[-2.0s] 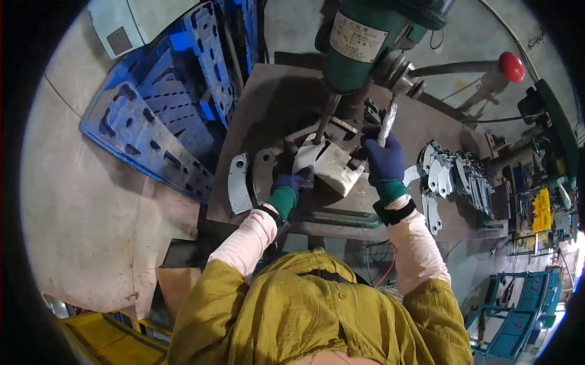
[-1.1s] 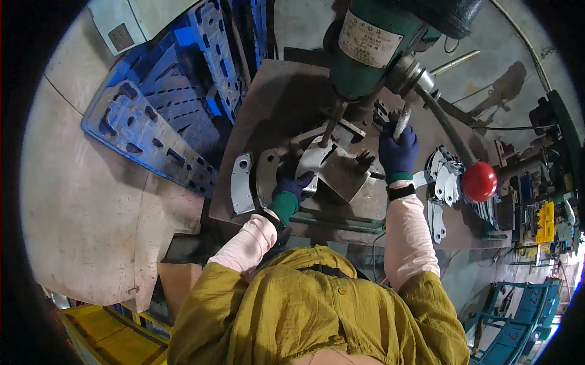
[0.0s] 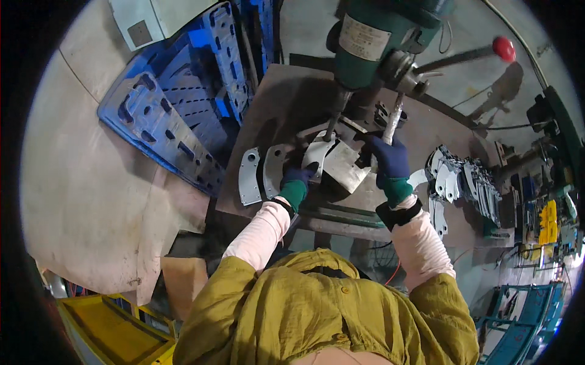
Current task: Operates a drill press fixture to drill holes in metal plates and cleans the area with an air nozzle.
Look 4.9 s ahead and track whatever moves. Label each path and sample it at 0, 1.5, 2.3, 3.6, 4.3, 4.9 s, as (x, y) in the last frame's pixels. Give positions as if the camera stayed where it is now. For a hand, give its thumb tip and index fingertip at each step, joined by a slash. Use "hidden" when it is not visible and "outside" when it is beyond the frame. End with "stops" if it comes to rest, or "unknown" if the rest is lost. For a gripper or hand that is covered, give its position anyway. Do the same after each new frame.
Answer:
drill press feed handle with wrapped grip and red knob: (401, 93) (422, 79) stops
curved metal plate: (316, 156) (271, 171) stops
curved metal plate: (440, 218) (440, 218) (435, 211) (368, 196) (329, 213) (307, 174)
left hand: (316, 163)/(303, 158) (273, 193)/(277, 197) (257, 200)/(255, 197) (342, 232)/(352, 212) (306, 218)/(311, 189) (305, 183)/(305, 181)
right hand: (370, 141)/(365, 138) (391, 201)/(376, 206) (432, 220)/(445, 220) (378, 224)/(375, 210) (343, 209)/(338, 210) (461, 115)/(409, 110)

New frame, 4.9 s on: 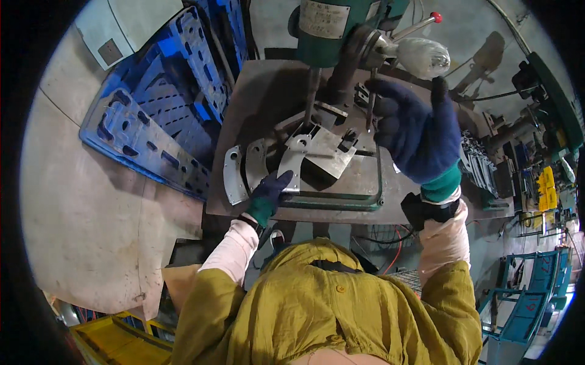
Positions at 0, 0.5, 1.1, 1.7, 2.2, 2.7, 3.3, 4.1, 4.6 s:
drill press feed handle with wrapped grip and red knob: (397, 51) (407, 57) (373, 72) (377, 75) (378, 71) (379, 70) (388, 60) (377, 65) (401, 49)
curved metal plate: (292, 164) (296, 146) stops
left hand: (291, 174)/(292, 172) (299, 152)/(293, 158) (297, 150)/(297, 163) (300, 156)/(286, 162) (299, 151)/(287, 159) (299, 154)/(292, 151) (299, 157)/(282, 146) (301, 151)/(288, 143) (296, 163)/(299, 166)
right hand: (440, 83)/(382, 83) (431, 33)/(378, 30) (375, 100)/(344, 91) (350, 116)/(350, 111) (357, 109)/(361, 99) (360, 102)/(365, 94) (385, 71)/(395, 58) (366, 103)/(341, 107) (399, 52)/(364, 24)

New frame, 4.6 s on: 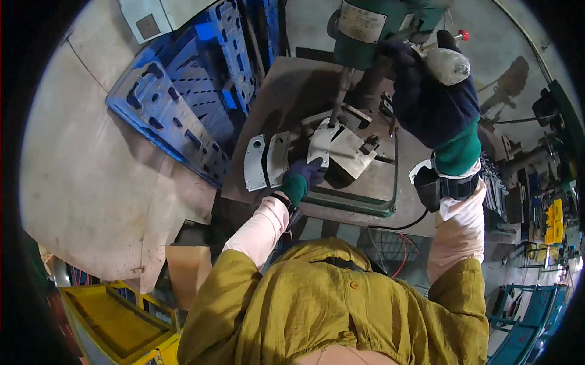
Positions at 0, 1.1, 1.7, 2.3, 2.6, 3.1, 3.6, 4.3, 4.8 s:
drill press feed handle with wrapped grip and red knob: (431, 60) (417, 60) (417, 60) (417, 60) (417, 60) (417, 60) (417, 60) (417, 60) (432, 59)
curved metal plate: (320, 143) (277, 158) stops
curved metal plate: (419, 170) (419, 170) (419, 170) (428, 167) (425, 175) (408, 209) (427, 204) (332, 169) (323, 142)
left hand: (319, 159)/(321, 163) (280, 176)/(284, 176) (271, 175)/(280, 179) (275, 201)/(277, 206) (272, 195)/(275, 197) (288, 200)/(293, 203) (317, 205)/(321, 201) (318, 195)/(317, 182) (325, 157)/(324, 160)
right hand: (429, 62)/(402, 35) (434, 171)/(417, 174) (412, 188)/(416, 187) (409, 180)/(413, 179) (402, 191)/(406, 190) (397, 236)/(399, 230) (425, 229)/(427, 220) (419, 138)/(405, 127) (464, 54)/(412, 41)

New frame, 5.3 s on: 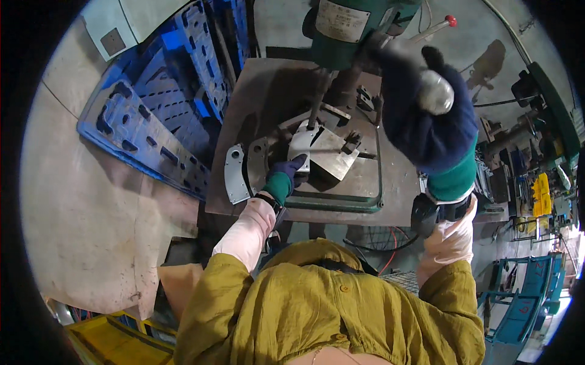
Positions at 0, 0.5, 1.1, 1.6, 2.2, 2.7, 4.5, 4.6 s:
drill press feed handle with wrapped grip and red knob: (416, 73) (388, 80) (387, 79) (389, 75) (395, 71) (399, 65) (400, 57) (400, 57)
curved metal plate: (301, 146) (302, 145) (302, 147) (301, 146) (303, 146) (306, 146) (255, 167) (254, 168)
left hand: (302, 156)/(303, 160) (306, 154)/(305, 158) (303, 160)/(300, 166) (304, 155)/(299, 167) (305, 156)/(300, 159) (304, 153)/(303, 161) (254, 187)/(258, 185) (253, 185)/(256, 183)
right hand: (435, 64)/(391, 50) (358, 141)/(346, 121) (361, 119)/(361, 111) (367, 109)/(371, 100) (384, 91)/(392, 80) (389, 87)/(392, 82) (378, 187)/(362, 190) (377, 188)/(362, 192)

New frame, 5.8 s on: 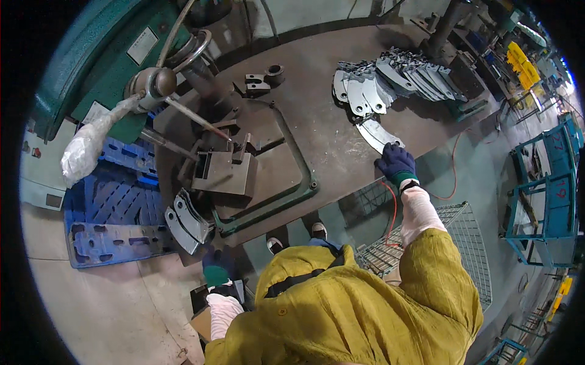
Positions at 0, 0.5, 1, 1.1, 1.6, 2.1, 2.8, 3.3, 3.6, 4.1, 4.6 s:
drill press feed handle with wrapped grip and red knob: (133, 103) (133, 103) (133, 103) (133, 103) (133, 103) (133, 103) (115, 100) (116, 109) (137, 125) (183, 93) (207, 74)
curved metal plate: (383, 136) (372, 153) (379, 137) (379, 135) (344, 157) (221, 220) (191, 194) (192, 191) (191, 190) (184, 195) (193, 189)
curved metal plate: (372, 140) (363, 156) (366, 145) stops
left hand: (214, 247)/(215, 244) (225, 248)/(229, 249) (232, 242)/(236, 243) (235, 240)/(239, 240) (245, 236)/(250, 229) (233, 221)/(239, 209) (216, 192)/(222, 190) (216, 188)/(223, 187) (215, 187)/(222, 190) (216, 196)/(219, 192) (218, 188)/(222, 199)
right hand: (377, 162)/(386, 148) (374, 179)/(377, 173) (381, 146)/(384, 144) (383, 142)/(384, 140) (368, 171)/(365, 163) (270, 186)/(265, 183) (98, 85)/(92, 138) (96, 94)/(88, 144) (129, 134)/(121, 150) (187, 159)/(186, 150) (209, 134)/(208, 122)

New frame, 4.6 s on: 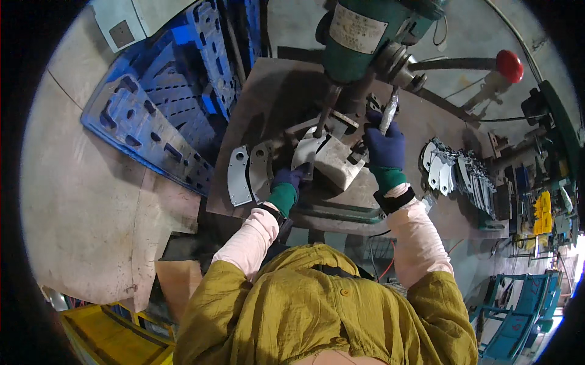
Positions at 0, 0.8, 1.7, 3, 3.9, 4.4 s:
drill press feed handle with wrapped grip and red knob: (398, 86) (401, 85) (402, 78) (407, 68) stops
curved metal plate: (261, 168) (261, 168) (261, 168) (261, 168) (274, 170) (277, 165)
curved metal plate: (306, 152) (306, 153) (308, 152) (240, 196) (248, 175) (254, 177)
left hand: (309, 165)/(295, 175) (305, 163)/(304, 170) (304, 160)/(303, 168) (246, 212)/(241, 206) (247, 179)/(230, 169) (254, 181)/(246, 168)
right hand: (369, 127)/(371, 117) (378, 115)/(382, 106) (379, 110)/(380, 103) (381, 198)/(363, 205) (268, 171)/(280, 160) (274, 172)/(274, 160)

